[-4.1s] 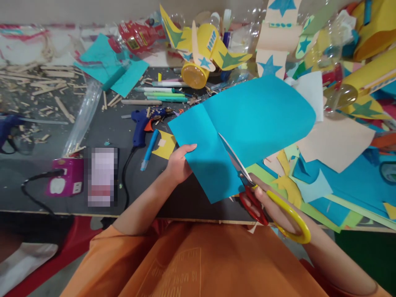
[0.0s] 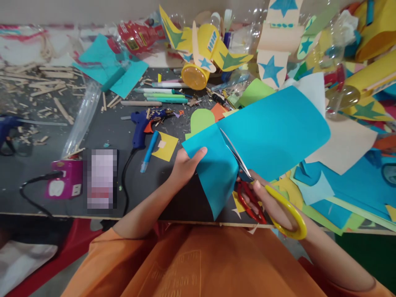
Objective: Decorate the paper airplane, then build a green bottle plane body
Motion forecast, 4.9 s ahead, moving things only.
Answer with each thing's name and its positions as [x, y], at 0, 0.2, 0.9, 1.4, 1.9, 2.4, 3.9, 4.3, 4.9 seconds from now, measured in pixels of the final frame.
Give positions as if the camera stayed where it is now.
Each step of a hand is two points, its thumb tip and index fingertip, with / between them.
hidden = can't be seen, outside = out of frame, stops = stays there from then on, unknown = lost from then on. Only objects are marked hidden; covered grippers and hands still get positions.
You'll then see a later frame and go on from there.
scissors with red and yellow handles: [250, 180] [249, 179] [249, 176] [248, 175] [248, 176] [276, 174] [287, 166] [289, 163] [289, 160]
large blue paper sheet: [271, 136] [271, 136] [278, 142] [279, 143] [281, 141] [271, 136] [251, 179] stops
small blue paper rectangle: hidden hidden hidden hidden hidden [199, 158] [199, 151] [210, 159] [207, 140]
left hand: [207, 148]/[197, 156] [208, 148]/[199, 153] [212, 154]/[202, 162] [211, 154]/[201, 163] [211, 154]/[204, 162] [193, 143]/[184, 147] [183, 132]/[173, 146] [195, 135]/[189, 140] [200, 129]/[200, 133]
right hand: [249, 179]/[239, 189] [247, 180]/[235, 185] [250, 176]/[238, 184] [248, 175]/[239, 186] [247, 176]/[238, 182] [280, 176]/[261, 184] [277, 170]/[282, 163] [264, 156]/[264, 138] [215, 162]/[214, 165]

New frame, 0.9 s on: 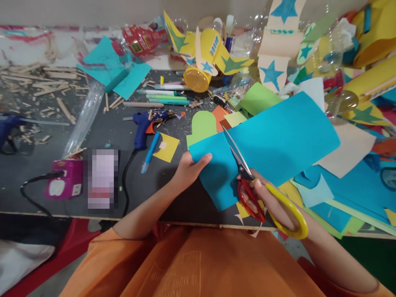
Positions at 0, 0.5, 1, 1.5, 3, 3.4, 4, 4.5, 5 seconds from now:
scissors with red and yellow handles: [250, 177] [248, 177] [249, 177] [276, 176] [287, 168] [289, 166] stops
large blue paper sheet: [278, 144] [279, 146] [281, 144] [272, 138] [252, 181] stops
small blue paper rectangle: hidden hidden hidden [200, 159] [200, 153] [211, 161] [208, 142] [216, 153] [217, 156]
left hand: [212, 155]/[203, 164] [212, 155]/[201, 164] [213, 155]/[205, 164] [195, 144]/[186, 149] [184, 134]/[175, 147] [197, 136]/[191, 142] [201, 131]/[201, 135] [209, 146]/[211, 131] [210, 146]/[213, 139]
right hand: [251, 178]/[238, 185] [248, 177]/[239, 188] [247, 178]/[238, 183] [280, 178]/[262, 186] [277, 172]/[282, 165] [264, 158]/[264, 140] [216, 163]/[214, 167] [230, 144]/[232, 142] [229, 145]/[230, 148]

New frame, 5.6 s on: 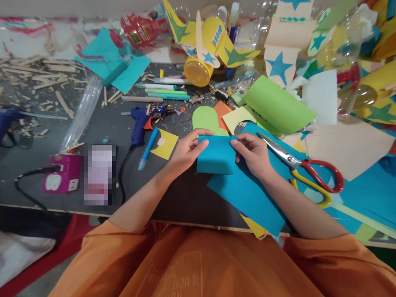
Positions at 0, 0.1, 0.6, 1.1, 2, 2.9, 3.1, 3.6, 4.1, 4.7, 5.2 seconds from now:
small blue paper rectangle: [217, 154] [217, 154] [217, 155] [217, 155] [217, 155] [218, 155] [217, 156] [214, 160] [215, 165] [219, 145] [222, 137]
rounded light green paper piece: [205, 120] [205, 120] [205, 120] [205, 120] [205, 120] [205, 120] [205, 120] [251, 130] [228, 143] [234, 152] [240, 162]
left hand: [208, 141]/[211, 140] [208, 141]/[213, 138] [210, 141]/[212, 139] [208, 141]/[214, 137] [210, 141]/[214, 138] [210, 141]/[214, 140] [209, 141]/[214, 141] [209, 143]/[216, 143] [212, 147]/[218, 150] [205, 142]/[206, 128] [205, 135]/[196, 116]
right hand: [231, 141]/[234, 147] [231, 140]/[234, 147] [232, 140]/[235, 147] [231, 140]/[234, 147] [233, 140]/[234, 148] [232, 140]/[235, 148] [232, 141]/[233, 148] [246, 133]/[242, 137] [235, 138]/[229, 141] [235, 136]/[238, 146] [238, 135]/[243, 145]

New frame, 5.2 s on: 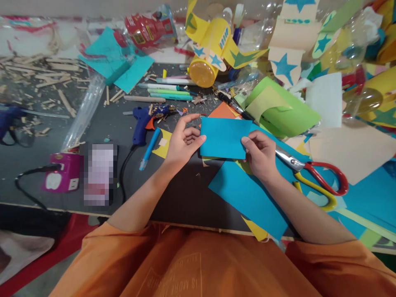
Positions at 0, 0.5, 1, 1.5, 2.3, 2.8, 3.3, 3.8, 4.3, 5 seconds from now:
small blue paper rectangle: [225, 139] [227, 134] [227, 135] [228, 135] [229, 133] [231, 142] [222, 154] [230, 153] [216, 136] [219, 146]
left hand: [208, 136]/[199, 117] [206, 135]/[204, 136] [205, 137]/[208, 126] [206, 140]/[209, 120] [210, 150]/[210, 112] [211, 153]/[215, 117] [203, 132]/[193, 125] [208, 146]/[214, 134] [208, 133]/[193, 123] [214, 150]/[218, 136]
right hand: [241, 137]/[245, 146] [243, 135]/[247, 143] [244, 135]/[247, 143] [245, 133]/[247, 141] [248, 131]/[249, 139] [255, 131]/[257, 147] [254, 134]/[247, 140] [238, 138]/[242, 125] [232, 147]/[242, 141] [227, 148]/[225, 142]

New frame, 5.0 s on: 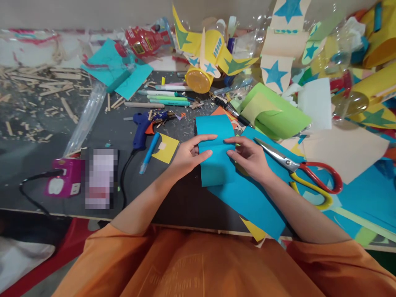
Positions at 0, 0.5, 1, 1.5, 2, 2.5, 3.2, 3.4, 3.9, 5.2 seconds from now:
scissors with red and yellow handles: [294, 167] [293, 167] [297, 165] [305, 162] [275, 159] [270, 158] [272, 161] [274, 161] [274, 163] [271, 165]
small blue paper rectangle: [216, 149] [207, 140] [204, 139] [205, 144] [209, 146] [212, 149] [213, 152] [211, 152] [212, 152] [213, 155]
left hand: [212, 153]/[215, 140] [200, 144]/[207, 134] [196, 142]/[204, 132] [199, 148]/[205, 134] [205, 150]/[207, 130] [207, 155]/[210, 133] [208, 156]/[212, 135] [207, 156]/[210, 133] [207, 156]/[212, 135] [210, 160]/[214, 136]
right hand: [224, 151]/[222, 145] [298, 180]/[290, 160] [305, 180]/[295, 162] [299, 176]/[297, 156] [273, 174]/[270, 161] [268, 174]/[261, 154] [270, 176]/[259, 156] [271, 176]/[261, 157] [271, 178]/[261, 160] [270, 181]/[260, 164]

